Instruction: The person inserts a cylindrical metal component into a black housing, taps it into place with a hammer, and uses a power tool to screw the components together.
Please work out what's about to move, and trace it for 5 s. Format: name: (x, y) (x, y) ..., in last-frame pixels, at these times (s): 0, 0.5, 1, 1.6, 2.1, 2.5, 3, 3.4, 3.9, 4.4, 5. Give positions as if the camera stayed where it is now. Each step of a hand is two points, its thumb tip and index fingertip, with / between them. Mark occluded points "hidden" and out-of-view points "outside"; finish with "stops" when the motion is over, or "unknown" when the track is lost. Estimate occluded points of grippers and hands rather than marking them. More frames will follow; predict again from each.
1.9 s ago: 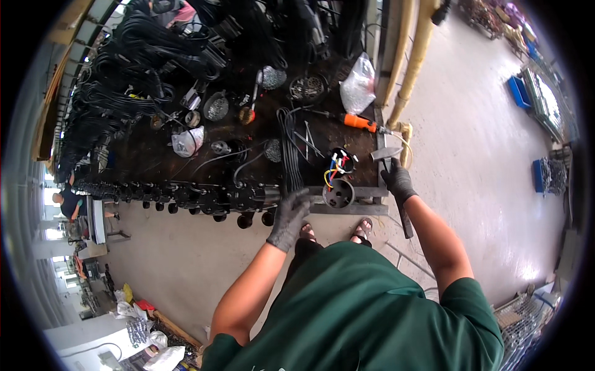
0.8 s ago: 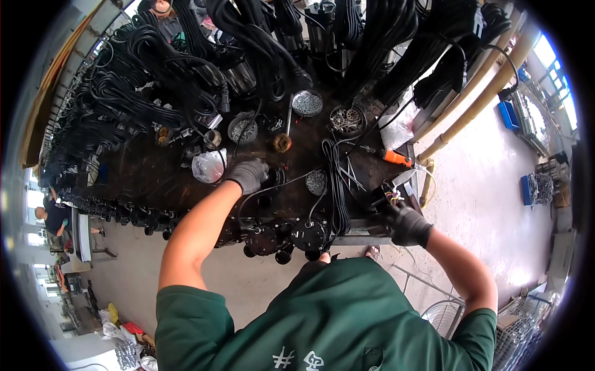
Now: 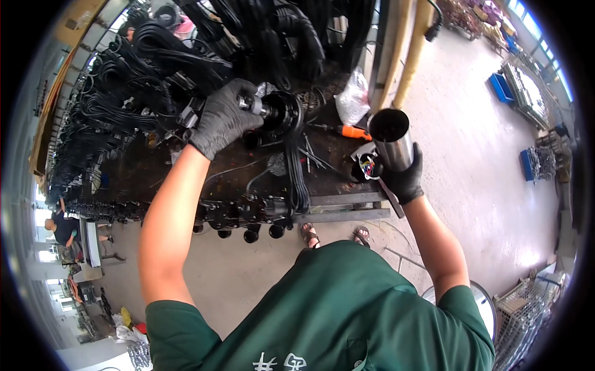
hammer with dark wooden handle: (389, 194) (389, 194) (389, 194) (389, 194) (389, 194) (389, 194) (382, 167) (391, 171) (360, 201) stops
steel motor cylinder: (393, 141) (378, 137) (361, 171) (321, 218) (321, 217) (318, 218) (339, 211) stops
black pump housing with rotor: (274, 111) (342, 204) (338, 211) (338, 216) (344, 217) (346, 216) (336, 224) stops
left hand: (258, 124)/(254, 94) (350, 207)/(338, 192) (348, 216)/(334, 203) (353, 226)/(338, 217) (355, 227)/(342, 216) (357, 228)/(343, 217) (327, 202)/(326, 198) (325, 198)/(321, 195) (334, 189)/(329, 188) stops
right hand: (417, 144)/(386, 138) (408, 131)/(383, 124) (383, 155)/(370, 141) (343, 219)/(325, 186) (344, 222)/(326, 193) (335, 220)/(321, 193) (385, 186)/(392, 178) (394, 204)/(395, 198) (367, 222)/(374, 219) (361, 226)/(369, 225) (359, 225)/(366, 225)

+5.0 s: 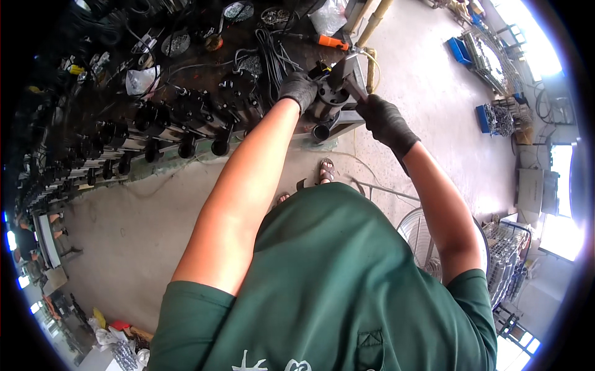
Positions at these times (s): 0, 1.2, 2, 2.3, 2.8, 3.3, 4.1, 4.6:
hammer with dark wooden handle: (354, 88) (359, 88) (353, 62) stops
black pump cap with wires and cord: (322, 72) (323, 87) (349, 61) (356, 66) (354, 81) (348, 82) (348, 79) (346, 92)
left hand: (322, 85)/(314, 85) (320, 76)/(307, 82) (326, 66)/(336, 43) (347, 90)/(336, 51) (338, 97)/(337, 80) (346, 105)/(343, 85) stops
right hand: (358, 111)/(364, 113) (355, 97)/(356, 98) (359, 52)/(339, 48) (369, 52)/(348, 58) (357, 73)/(350, 65) (350, 75)/(346, 66) (351, 71)/(343, 64) (350, 107)/(347, 70)

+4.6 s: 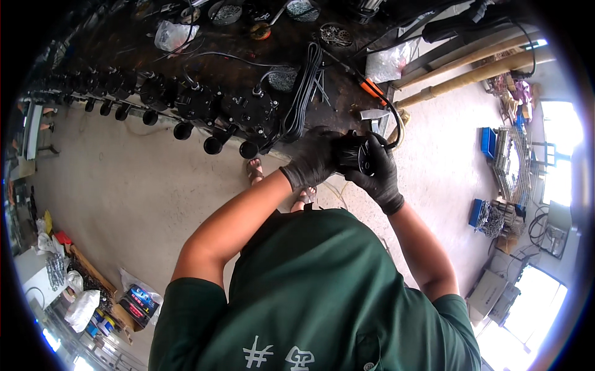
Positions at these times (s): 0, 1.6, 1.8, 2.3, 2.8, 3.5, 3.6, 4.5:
hammer with dark wooden handle: (376, 123) (376, 123) (376, 123) (376, 123) (376, 123) (376, 123) (376, 123) (398, 165)
black pump cap with wires and cord: (354, 154) (349, 149) (346, 152) (347, 151) (352, 142) (355, 141) (356, 136) (349, 156)
left hand: (344, 165)/(353, 145) (320, 188)/(333, 169) (321, 188)/(335, 167) (325, 182)/(341, 160) (325, 186)/(325, 170) (297, 161)/(314, 156) (314, 154)/(311, 141) (345, 160)/(340, 129)
right hand: (349, 175)/(367, 136) (337, 174)/(342, 136) (338, 174)/(347, 138) (337, 172)/(347, 136) (345, 156)/(343, 143) (344, 159)/(343, 137) (343, 161)/(347, 134) (384, 178)/(386, 166)

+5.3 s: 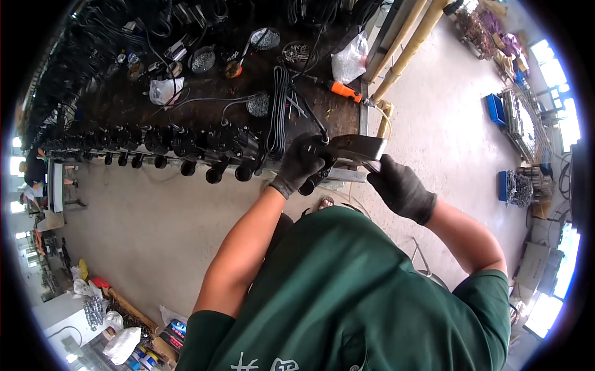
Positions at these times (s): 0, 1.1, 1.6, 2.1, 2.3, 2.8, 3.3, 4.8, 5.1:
hammer with dark wooden handle: (370, 163) (345, 146) (355, 170) (356, 145) (356, 139) (354, 138) (347, 132) (354, 128) (354, 128)
pair of long steel bolts: (294, 104) (294, 104) (294, 104) (298, 102) (299, 102) (302, 100) (310, 115) (264, 130) (259, 123)
pair of long steel bolts: hidden hidden hidden hidden hidden (308, 103) (315, 114) (359, 150) (364, 171)
left hand: (322, 157)/(319, 141) (322, 163)/(316, 137) (322, 163)/(315, 139) (298, 117)/(293, 119) (304, 111)/(286, 98) (288, 114)/(288, 104) (296, 125)/(296, 117) (278, 140)/(278, 135) (269, 128)/(268, 124)
right hand: (371, 180)/(374, 164) (356, 166)/(361, 159) (363, 185)/(369, 176) (346, 152)/(354, 132) (356, 150)/(359, 136) (358, 145)/(361, 152) (355, 141)/(356, 137) (374, 138)/(365, 142) (372, 169)/(367, 166)

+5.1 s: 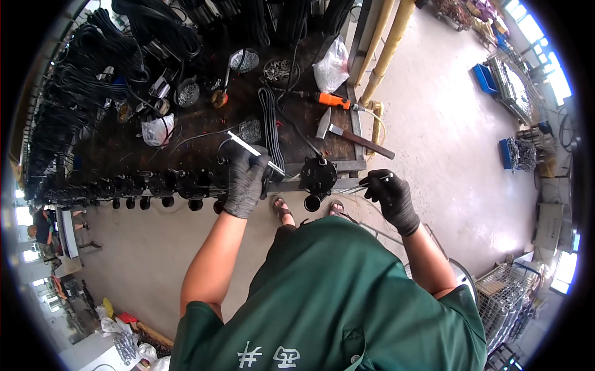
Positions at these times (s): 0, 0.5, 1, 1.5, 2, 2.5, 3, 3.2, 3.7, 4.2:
pair of long steel bolts: (257, 154) (282, 142) (296, 140) (300, 161) (297, 161) (284, 171) (271, 180) (273, 173) (292, 188) hidden
pair of long steel bolts: (364, 185) (337, 200) (351, 188) (344, 164) (334, 165) (338, 162) (341, 159) (336, 164) (330, 164) (330, 164)
left hand: (267, 156)/(265, 152) (296, 151)/(294, 148) (307, 151)/(306, 146) (305, 164)/(309, 160) (305, 166)/(310, 162) (307, 170)/(321, 157) (289, 184)/(290, 180) (289, 179)/(287, 177) (298, 184)/(293, 176) (304, 184)/(296, 181)
right hand: (373, 180)/(367, 178) (339, 208)/(340, 199) (363, 196)/(362, 190) (367, 159)/(364, 153) (334, 172)/(334, 164) (296, 168)/(289, 132) (352, 159)/(345, 152) (343, 169)/(335, 162) (332, 168)/(330, 163) (334, 168)/(330, 163)

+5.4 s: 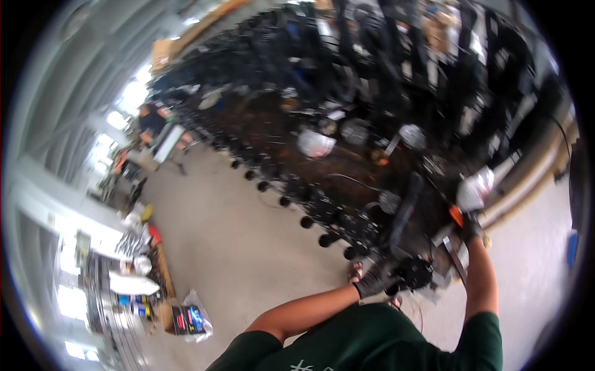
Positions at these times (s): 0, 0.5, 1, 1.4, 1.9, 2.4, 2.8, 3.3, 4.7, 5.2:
black pump cap with wires and cord: (416, 273) (414, 274) (412, 275) (412, 275) (412, 275) (410, 264) (410, 261) (411, 265) (423, 275) (432, 277)
orange pneumatic screwdriver: (457, 216) (506, 252) (503, 282) (493, 285) (499, 300) (495, 271) (469, 255) (465, 252) (432, 274) (441, 284)
left hand: (399, 279)/(403, 264) (440, 263)/(447, 247) (466, 291)/(465, 285) (454, 297)/(457, 283) (456, 311)/(458, 297) (410, 248)/(413, 240) (409, 244)/(415, 240) (411, 245)/(417, 245) (429, 267)/(432, 256) (425, 257)/(425, 255)
right hand: (459, 227)/(463, 208) (518, 263)/(522, 247) (532, 287)/(549, 272) (518, 286)/(525, 265) (493, 301)/(498, 257) (472, 270)/(486, 256) (446, 263)/(456, 248) (442, 259)/(453, 243) (415, 262)/(433, 251) (433, 277)/(457, 254)

